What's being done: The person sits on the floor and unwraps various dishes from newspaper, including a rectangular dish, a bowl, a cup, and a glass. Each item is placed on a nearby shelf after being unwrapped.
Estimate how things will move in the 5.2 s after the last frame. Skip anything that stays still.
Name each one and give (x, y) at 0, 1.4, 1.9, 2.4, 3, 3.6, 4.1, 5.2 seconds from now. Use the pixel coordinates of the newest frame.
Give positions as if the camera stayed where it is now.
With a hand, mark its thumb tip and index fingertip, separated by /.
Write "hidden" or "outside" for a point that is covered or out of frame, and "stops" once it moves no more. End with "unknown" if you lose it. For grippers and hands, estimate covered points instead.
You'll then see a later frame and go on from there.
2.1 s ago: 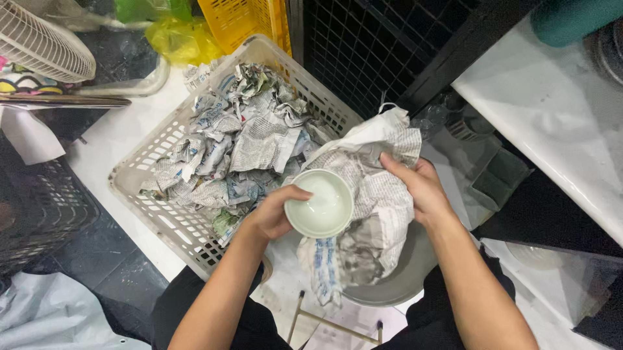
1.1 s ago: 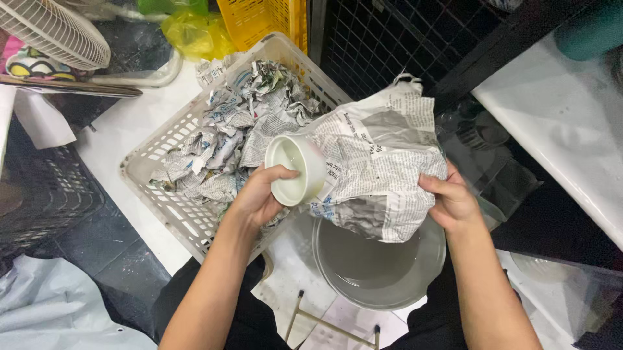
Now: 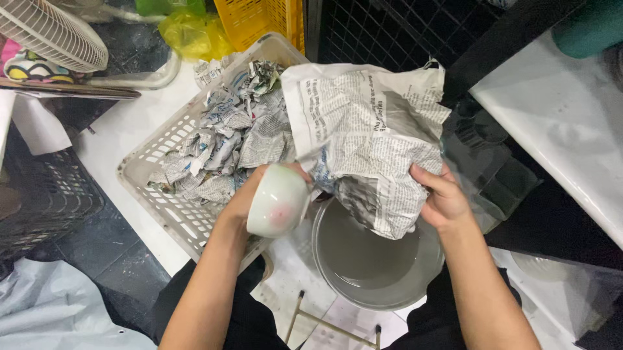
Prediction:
pale green ceramic cup: (278, 201) (270, 198) (251, 219) (235, 254) (285, 256) (279, 217) (276, 217) (278, 211)
newspaper sheet with blue headline: (368, 146) (348, 170) (365, 203) (358, 242) (362, 223) (355, 162) (350, 165) (343, 177)
left hand: (298, 190)/(306, 180) (273, 179)/(277, 166) (278, 206)/(299, 168) (266, 251)/(304, 227) (307, 251)/(341, 236) (292, 204)/(319, 174) (290, 201)/(314, 172) (294, 196)/(308, 163)
right hand: (415, 170)/(407, 149) (402, 182)/(408, 173) (434, 156)/(426, 154) (386, 195)/(382, 195) (395, 173)/(388, 173) (390, 180)/(410, 145) (386, 180)/(382, 166) (372, 190)/(371, 170)

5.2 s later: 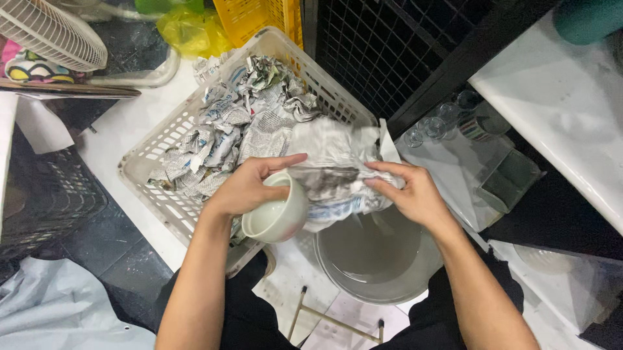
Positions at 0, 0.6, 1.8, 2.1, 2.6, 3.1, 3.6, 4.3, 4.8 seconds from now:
pale green ceramic cup: (276, 208) (278, 215) (301, 223) (300, 219) (299, 218) (290, 224) (307, 228) (308, 218) (291, 176)
newspaper sheet with blue headline: (341, 173) (364, 198) (354, 172) (354, 170) (354, 183) (365, 216) (348, 181) (348, 190) (318, 121)
left hand: (291, 193)/(305, 159) (294, 202)/(297, 198) (319, 207)/(336, 180) (316, 203)/(334, 175) (316, 202)/(328, 164) (309, 212)/(324, 189) (327, 216)/(346, 191) (325, 205)/(326, 191) (286, 161)/(287, 161)
right hand: (371, 185)/(369, 165) (393, 171)/(394, 161) (367, 191)/(395, 147) (363, 191)/(356, 173) (362, 199)/(362, 180) (366, 203)/(363, 195) (361, 197)/(374, 158) (349, 204)/(350, 189) (337, 132)/(326, 116)

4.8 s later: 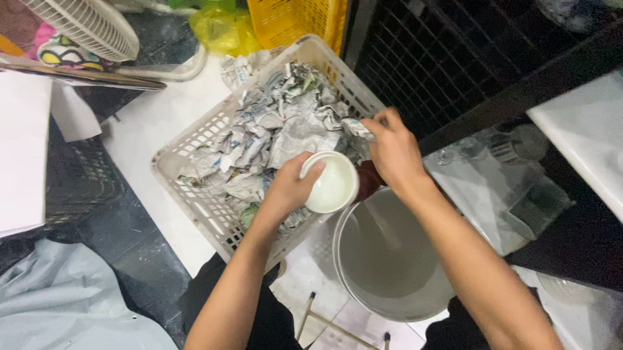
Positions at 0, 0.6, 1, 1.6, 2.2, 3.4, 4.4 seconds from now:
pale green ceramic cup: (329, 182) (327, 156) (393, 190) (485, 200) (485, 169) (495, 168) (495, 168)
newspaper sheet with blue headline: (357, 128) (347, 119) stops
left hand: (324, 166)/(324, 166) (313, 161)/(311, 144) (369, 187)/(363, 164) (408, 238)/(411, 216) (401, 252)/(401, 234) (371, 205)/(375, 188) (306, 147)/(307, 137)
right hand: (377, 141)/(367, 125) (338, 150)/(340, 142) (429, 185)/(406, 177) (491, 219)/(473, 207) (475, 185)/(466, 181) (429, 184)/(430, 172) (361, 167)/(365, 163)

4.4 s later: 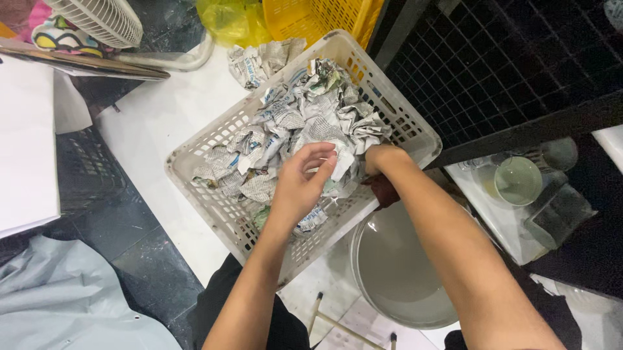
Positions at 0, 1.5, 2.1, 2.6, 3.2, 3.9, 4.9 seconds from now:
newspaper-wrapped dish: hidden (340, 167) (379, 193) (403, 228) (408, 204) (413, 188) (398, 163)
left hand: (334, 159)/(334, 147) (338, 204)/(324, 140) (386, 226)/(372, 162) (400, 247)/(424, 204) (403, 233)/(393, 171) (391, 222)/(397, 172) (354, 175)/(342, 136)
right hand: (375, 172)/(378, 167) (348, 162)/(341, 148) (403, 212)/(412, 191) (408, 233)/(404, 217) (464, 204)/(457, 192) (424, 228)/(436, 195) (454, 193)/(459, 188)

